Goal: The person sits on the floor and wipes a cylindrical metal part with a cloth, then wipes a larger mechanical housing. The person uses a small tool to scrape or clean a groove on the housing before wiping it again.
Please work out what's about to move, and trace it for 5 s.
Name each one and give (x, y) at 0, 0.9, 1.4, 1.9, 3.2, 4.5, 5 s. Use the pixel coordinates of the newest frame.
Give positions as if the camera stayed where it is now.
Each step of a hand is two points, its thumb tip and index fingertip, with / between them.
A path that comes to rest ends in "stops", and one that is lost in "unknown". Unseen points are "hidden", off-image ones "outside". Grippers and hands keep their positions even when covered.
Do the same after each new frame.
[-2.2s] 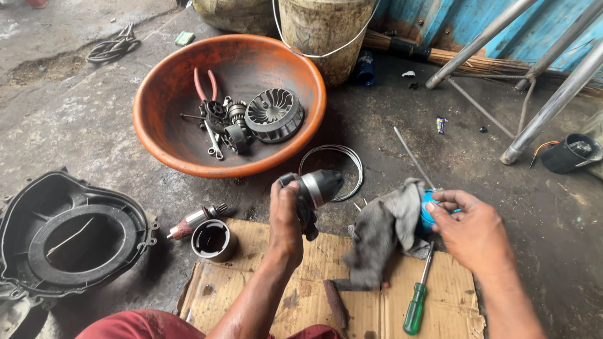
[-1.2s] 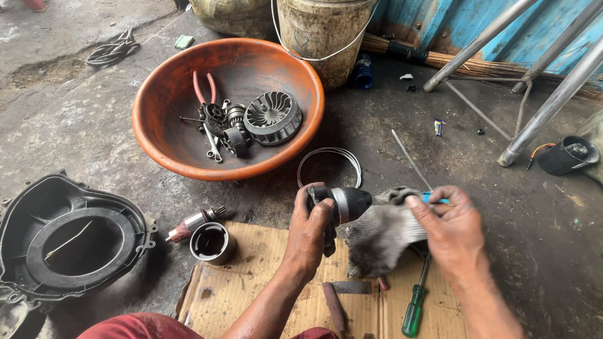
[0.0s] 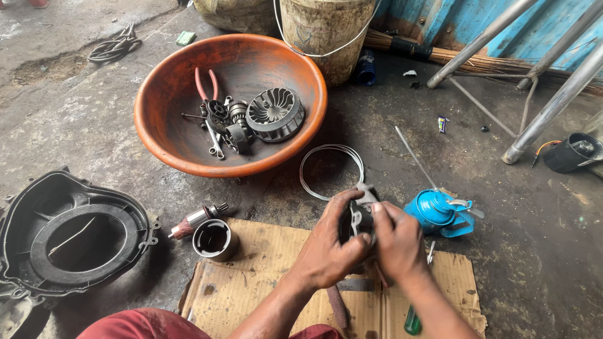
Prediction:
black and silver metal motor housing: (356, 222) (331, 207) (343, 225) (346, 233) (340, 235) (341, 228) (342, 227)
grey knitted cloth: (369, 200) (416, 226) stops
reddish-brown sandpaper strip: (337, 306) (378, 222) (356, 230) (351, 238) (348, 243) (357, 234) (351, 237)
left hand: (362, 240)/(356, 195) (321, 216)/(320, 188) (335, 227)/(344, 209) (337, 215)/(348, 211) (337, 213)/(347, 206) (333, 220)/(348, 207) (335, 218)/(348, 206)
right hand: (376, 206)/(366, 211) (382, 234)/(382, 203) (358, 230)/(365, 217) (342, 247)/(359, 222) (346, 250)/(361, 227) (352, 240)/(362, 223) (342, 242)/(360, 224)

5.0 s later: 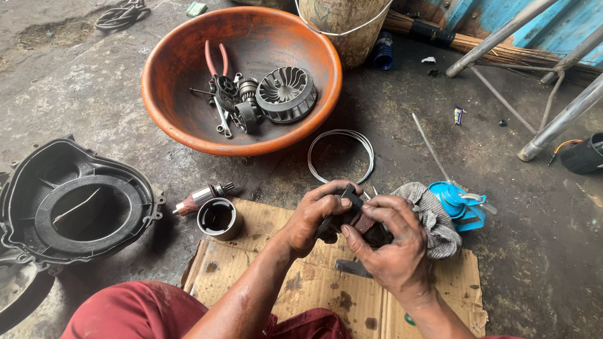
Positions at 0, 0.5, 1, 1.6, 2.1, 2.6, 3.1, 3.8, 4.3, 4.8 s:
black and silver metal motor housing: (351, 214) (347, 213) (350, 212) (362, 226) (362, 224) (349, 212) (344, 208) (348, 210) (352, 208) (353, 211)
left hand: (344, 204)/(357, 193) (343, 205)/(356, 194) (345, 206)/(361, 194) (339, 220)/(363, 197) (339, 217)/(364, 194) (342, 205)/(358, 194) (339, 205)/(357, 191) (343, 202)/(358, 192) (344, 207)/(362, 186) (340, 215)/(363, 189)
right hand: (350, 229)/(368, 212) (350, 229)/(367, 213) (360, 219)/(373, 208) (382, 206)/(366, 211) (378, 208)/(371, 207) (346, 232)/(365, 216) (351, 218)/(363, 211) (358, 218)/(368, 215) (358, 221)/(371, 213) (357, 229)/(371, 217)

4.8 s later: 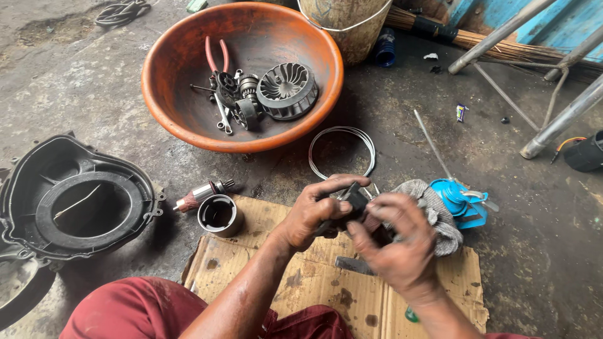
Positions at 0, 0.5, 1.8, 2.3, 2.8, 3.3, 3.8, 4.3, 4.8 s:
reddish-brown sandpaper strip: (371, 223) hidden (362, 205) (363, 216) (370, 188) (363, 213) (380, 183) (363, 214) (363, 210)
left hand: (341, 212)/(364, 187) (341, 205)/(362, 186) (329, 178)/(336, 186) (340, 184)/(340, 186) (352, 188)/(346, 183) (344, 183)/(343, 180) (351, 193)/(347, 187) (339, 181)/(339, 181) (343, 183)/(346, 190)
right hand: (358, 227)/(372, 214) (339, 242)/(347, 236) (364, 219)/(371, 199) (364, 214)/(368, 202) (368, 207)/(370, 201) (368, 206)/(370, 199) (378, 200)/(379, 198) (368, 211)/(372, 199) (363, 207)/(365, 198)

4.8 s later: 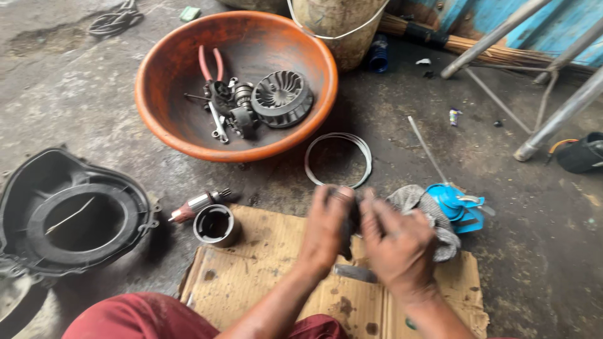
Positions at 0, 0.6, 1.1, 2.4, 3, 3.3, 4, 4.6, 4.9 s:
black and silver metal motor housing: (351, 215) (355, 205) (356, 205) (365, 235) (353, 232) (372, 243) (343, 214) (343, 220) (352, 231)
reddish-brown sandpaper strip: (361, 217) (361, 213) (378, 190) hidden hidden hidden hidden (357, 231) hidden
left hand: (340, 190)/(343, 197) (346, 190)/(343, 193) (356, 197)/(349, 195) (365, 207)/(344, 191) (360, 214)/(358, 210) (367, 222)/(373, 205) (343, 200)/(349, 191) (342, 202)/(352, 194) (344, 210)/(356, 199)
right hand: (360, 214)/(363, 205) (367, 215)/(367, 203) (372, 208)/(372, 193) (383, 210)/(371, 219) (376, 221)/(374, 224) (382, 208)/(366, 217) (358, 227)/(366, 214) (344, 237)/(365, 217) (366, 216)/(362, 214)

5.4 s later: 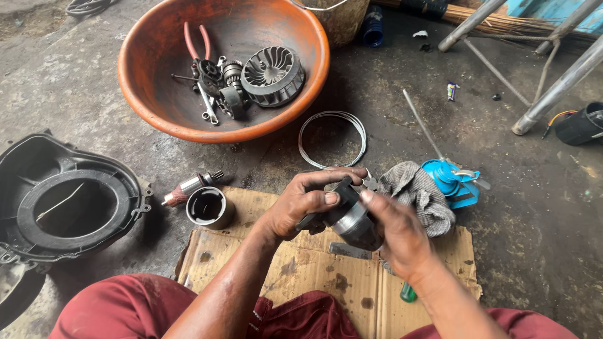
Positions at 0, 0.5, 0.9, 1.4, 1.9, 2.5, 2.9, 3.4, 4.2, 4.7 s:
black and silver metal motor housing: (348, 217) (364, 205) (354, 192) (352, 192) (349, 185) (350, 194) (363, 196) (353, 205) (348, 207) (347, 208)
left hand: (335, 199)/(357, 181) (357, 206)/(369, 164) (352, 187)/(362, 164) (347, 196)/(359, 166) (339, 190)/(353, 160) (344, 196)/(357, 163) (358, 200)/(361, 157) (340, 186)/(349, 173) stops
right hand: (367, 200)/(358, 203) (385, 185)/(369, 190) (358, 205)/(374, 193) (366, 196)/(375, 194) (363, 195)/(372, 189) (361, 187)/(371, 181) (381, 176)/(377, 183) (367, 184)/(352, 188) (351, 192)/(352, 192) (361, 190)/(353, 190)

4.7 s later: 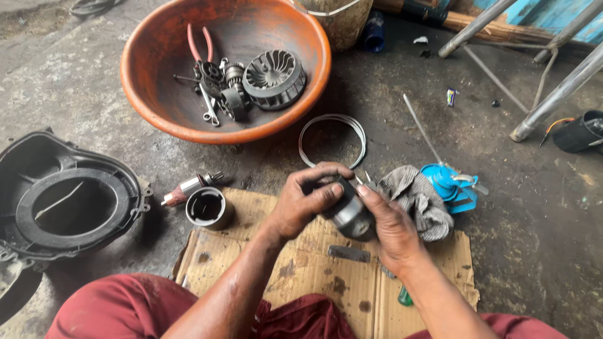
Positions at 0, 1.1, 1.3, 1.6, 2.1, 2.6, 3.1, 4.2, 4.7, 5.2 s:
black and silver metal motor housing: (348, 210) (354, 199) (362, 204) (354, 205) (353, 212) (346, 214) (339, 212) (338, 214) (345, 220) (341, 216)
reddish-brown sandpaper strip: hidden (361, 207) (362, 207) (364, 207) (362, 209) (360, 210) (358, 212) (354, 218) (366, 206) (356, 224)
left hand: (339, 189)/(347, 176) (339, 185)/(351, 169) (354, 201)/(359, 147) (353, 186)/(368, 160) (357, 186)/(364, 175) (347, 186)/(356, 176) (346, 186)/(356, 178) (348, 186)/(357, 181) stops
right hand: (362, 192)/(353, 193) (352, 213)/(371, 195) (383, 181)/(369, 193) (350, 208)/(371, 190) (369, 190)/(352, 192) (359, 198)/(354, 199) (350, 215)/(354, 201) (347, 221)/(352, 206) (357, 217)/(354, 208) (351, 222)/(359, 210)

